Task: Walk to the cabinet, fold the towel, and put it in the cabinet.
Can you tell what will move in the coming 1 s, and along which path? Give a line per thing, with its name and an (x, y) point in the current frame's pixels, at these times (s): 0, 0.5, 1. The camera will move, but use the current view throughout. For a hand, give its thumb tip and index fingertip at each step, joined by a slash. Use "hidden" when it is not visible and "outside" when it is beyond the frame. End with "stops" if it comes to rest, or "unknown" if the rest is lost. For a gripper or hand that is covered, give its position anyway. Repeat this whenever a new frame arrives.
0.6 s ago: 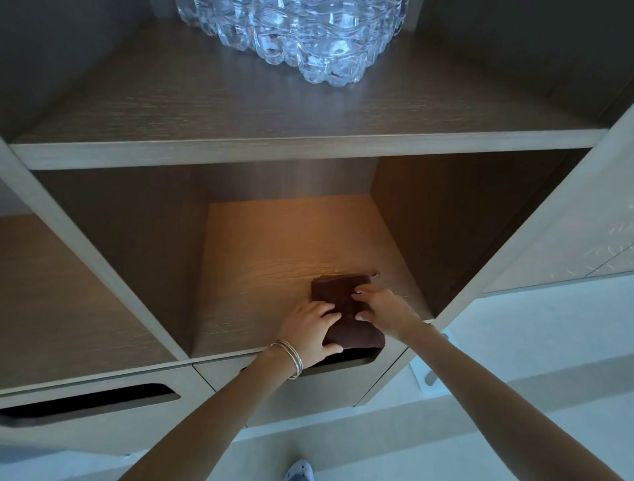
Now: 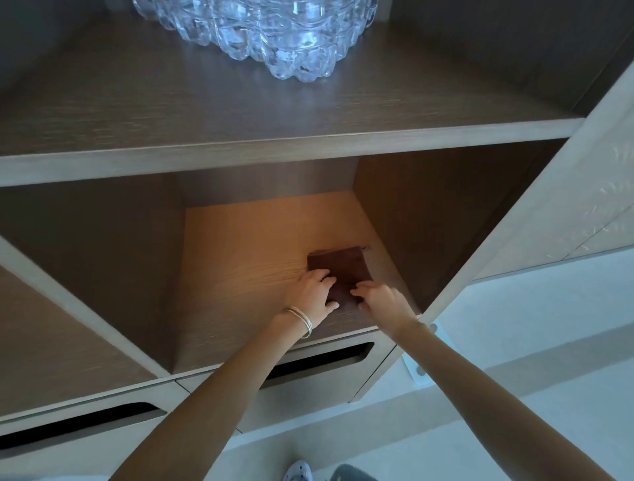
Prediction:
folded dark brown towel: (342, 276) (345, 243) (344, 208)
left hand: (337, 297)/(335, 271) (334, 266)/(334, 250) (333, 226)/(333, 215)
right hand: (363, 300)/(350, 287) (371, 266)/(360, 254) (366, 231)/(359, 213)

